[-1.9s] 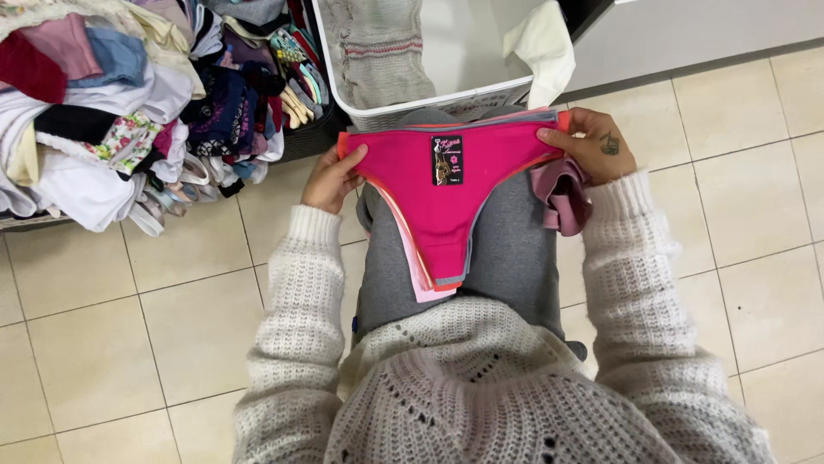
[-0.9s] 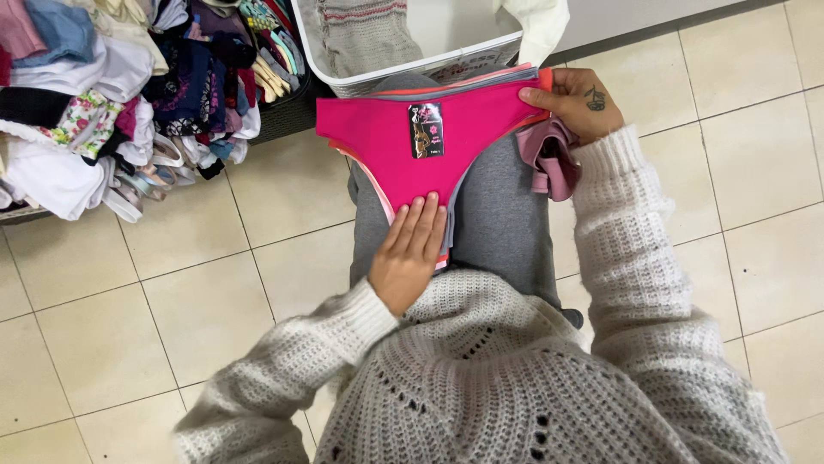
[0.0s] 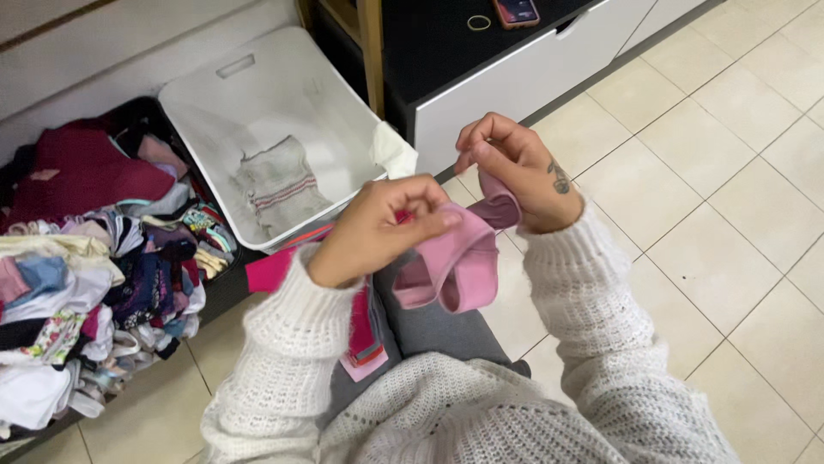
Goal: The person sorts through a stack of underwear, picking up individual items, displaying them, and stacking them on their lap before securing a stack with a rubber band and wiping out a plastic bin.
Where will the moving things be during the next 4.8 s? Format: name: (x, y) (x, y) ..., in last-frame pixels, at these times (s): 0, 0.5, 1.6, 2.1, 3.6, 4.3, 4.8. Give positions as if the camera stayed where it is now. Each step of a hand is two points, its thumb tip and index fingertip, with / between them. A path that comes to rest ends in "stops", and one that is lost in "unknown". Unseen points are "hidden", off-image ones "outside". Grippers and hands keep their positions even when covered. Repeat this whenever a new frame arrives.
mauve pink thong: (457, 255) (465, 225) (431, 242) (395, 202) (457, 313) (446, 297) (476, 310)
left hand: (459, 231)/(452, 224) (435, 180)/(420, 193) (398, 170)/(399, 206) (352, 184)/(361, 156) (445, 278)/(446, 294) (433, 285)/(453, 261) (454, 306)/(450, 290)
right hand: (471, 151)/(473, 159) (465, 200)/(479, 157) (474, 201)/(444, 222) (468, 206)/(411, 228) (472, 274)/(476, 269) (454, 283)/(465, 276) (459, 263)/(439, 266)

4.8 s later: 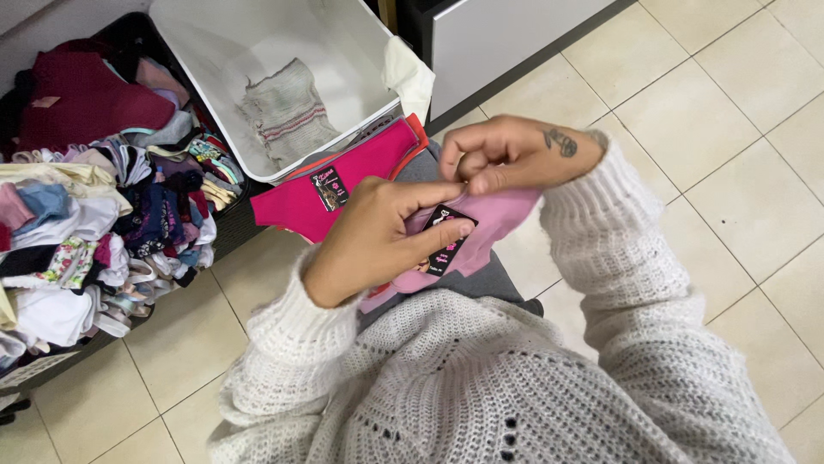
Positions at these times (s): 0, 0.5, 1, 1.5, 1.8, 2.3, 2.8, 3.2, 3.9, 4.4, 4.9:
mauve pink thong: (479, 229) (265, 262) (202, 247) (277, 220) (293, 205) (309, 174) (316, 194) stops
white thong: (409, 77) (409, 77) (409, 77) (409, 77) (409, 77) (409, 77) (404, 77) (411, 75) (370, 235) (385, 234) (344, 175)
left hand: (461, 234)/(459, 217) (307, 249)/(278, 253) (182, 243)/(109, 239) (222, 211)/(212, 206) (243, 213)/(246, 205) (400, 288)/(339, 204) (370, 261)/(330, 210) (341, 201)/(253, 117) (329, 241)/(344, 212) (367, 294)/(363, 232) (193, 251)/(166, 253)
right hand: (469, 185)/(448, 190) (524, 151)/(565, 125) (505, 93)/(545, 42) (390, 139)/(391, 121) (390, 141)/(402, 128) (394, 112)/(392, 119) (402, 62)/(412, 63) (406, 35)/(421, 49) (420, 258)/(400, 239) (419, 218)/(425, 197) (484, 138)/(495, 106)

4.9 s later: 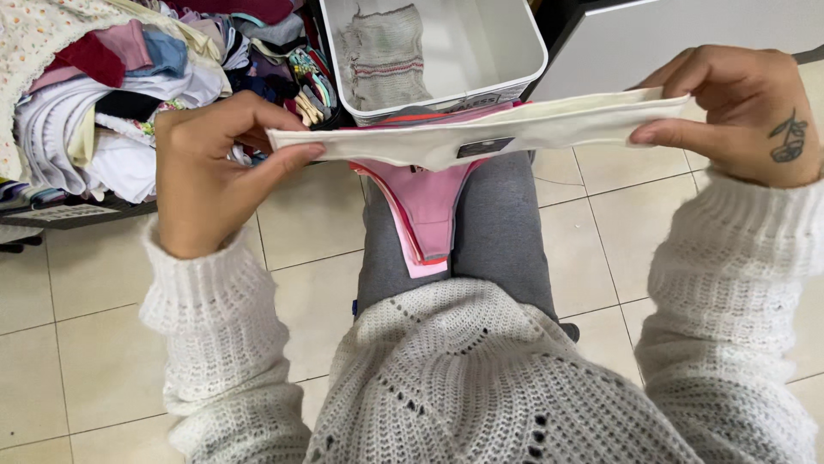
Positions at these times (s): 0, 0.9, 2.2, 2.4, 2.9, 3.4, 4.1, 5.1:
stack of colorful underwear: (425, 200) (425, 200) (422, 183) (420, 180) (421, 181) (421, 185) (423, 191) (409, 203)
white thong: (470, 133) (427, 173) (420, 172) (417, 169) (420, 170) (419, 173) (420, 183) (408, 196)
left hand: (324, 152)/(300, 143) (345, 149)/(331, 130) (425, 241)/(411, 230) (421, 241)/(403, 219) (395, 212)/(410, 225) (404, 252)/(412, 253) (417, 251)/(423, 248) (433, 241)/(415, 218)
right hand: (631, 147)/(658, 119) (498, 134)/(520, 114) (441, 219)/(451, 214) (434, 222)/(436, 220) (426, 218)/(429, 210) (423, 266)/(408, 235) (413, 273)/(412, 240) (582, 34)/(591, 9)

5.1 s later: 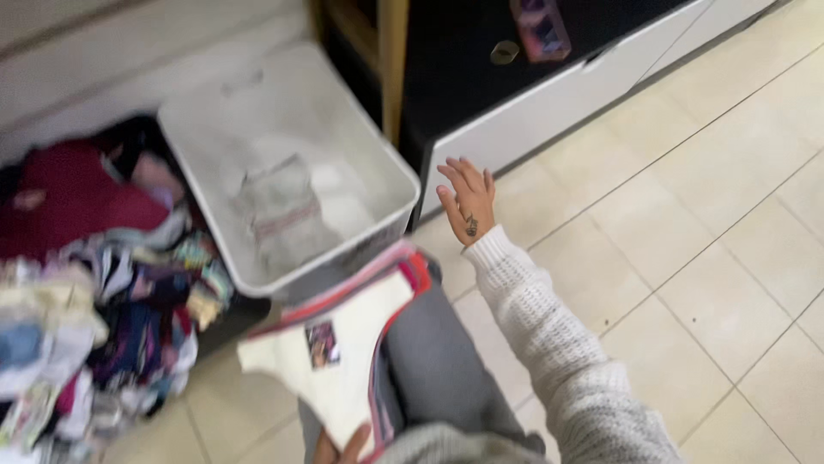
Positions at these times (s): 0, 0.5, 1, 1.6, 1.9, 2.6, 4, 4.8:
rubber band: (505, 53) hidden hidden (412, 437) (382, 438) (366, 432) (349, 404) (349, 404)
right hand: (433, 183)/(433, 159) (491, 37)/(491, 37) (438, 201)/(436, 194) (407, 424)/(414, 420) (375, 424)/(376, 422) (360, 411)/(384, 401) (372, 403)/(389, 380) (384, 286)/(405, 280)

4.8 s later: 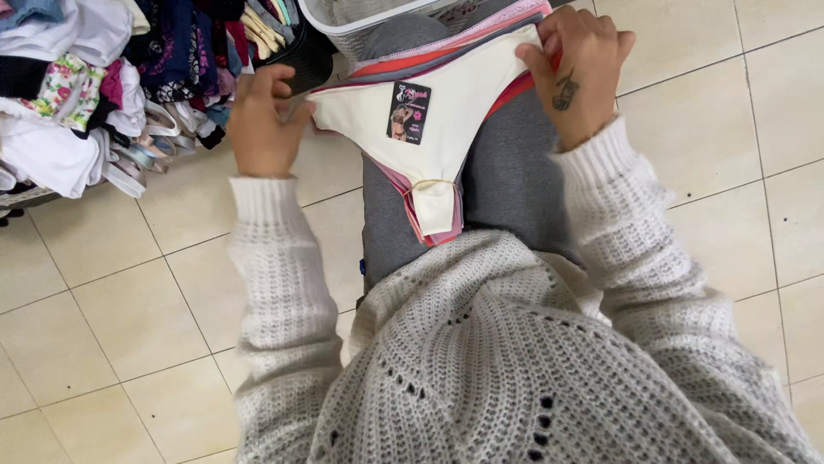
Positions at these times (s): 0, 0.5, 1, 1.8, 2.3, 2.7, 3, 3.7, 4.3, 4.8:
stack of colorful underwear: (425, 129) (420, 132) (415, 130) (421, 126) (434, 114) (440, 101) (486, 50) (466, 110) (479, 147) (483, 152)
white thong: (422, 126) (418, 129) (413, 127) (421, 123) (434, 108) (435, 97) (480, 34) (472, 108) (479, 150) (474, 158)
rubber band: (434, 184) (437, 183) (441, 182) (432, 183) (450, 183) (463, 130) (546, 57) (538, 115) hidden hidden
left hand: (322, 98)/(306, 81) (438, 213)/(409, 207) (419, 190)/(408, 178) (411, 201)/(406, 185) (451, 200)/(470, 161) (358, 181)/(425, 176) (379, 100)/(374, 97) (447, 260)/(454, 250) (575, 133)/(560, 104) (576, 122)/(565, 111)
right hand: (512, 50)/(545, 46) (429, 162)/(430, 120) (432, 167)/(417, 119) (453, 186)/(453, 181) (429, 220)/(430, 207) (494, 170)/(488, 144) (631, 55)/(600, 30) (558, 104)/(551, 84) (522, 124)/(540, 123) (531, 90)/(538, 97)

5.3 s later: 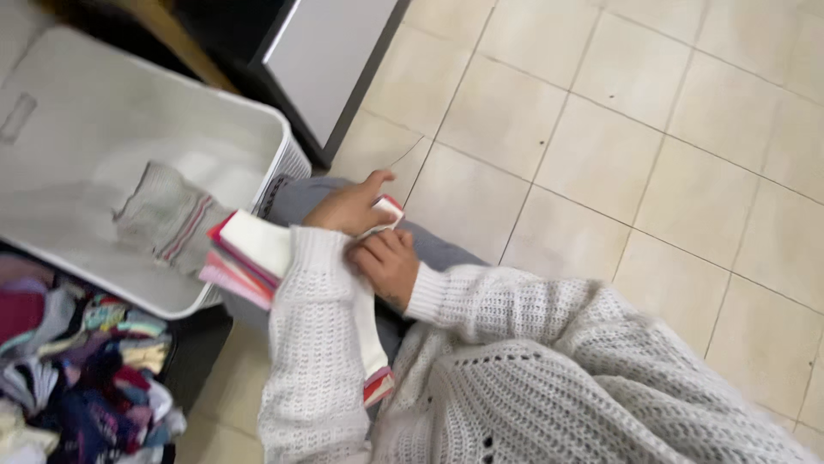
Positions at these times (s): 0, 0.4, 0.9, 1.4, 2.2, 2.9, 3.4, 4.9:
stack of colorful underwear: (358, 290) (299, 257) (343, 281) (343, 276) (335, 279) (313, 271) (308, 263) (340, 296)
white thong: (363, 303) (287, 248) (348, 279) (349, 274) (341, 277) (314, 267) (310, 259) (343, 294)
rubber band: hidden hidden (376, 259) (394, 273) (390, 225) hidden hidden (360, 242)
left hand: (397, 220)/(395, 179) (391, 221)/(369, 208) (376, 208)/(358, 205) (366, 202)/(348, 204) (373, 229)/(354, 217) (404, 228)/(387, 223) (374, 212)/(385, 214) (377, 223)/(353, 218)
right hand: (345, 259)/(352, 258) (348, 260)/(355, 267) (396, 268)/(384, 275) (404, 274)/(386, 241) (380, 243)/(381, 200) (384, 222)/(386, 225) (380, 220)/(386, 224) (365, 254)/(385, 237)

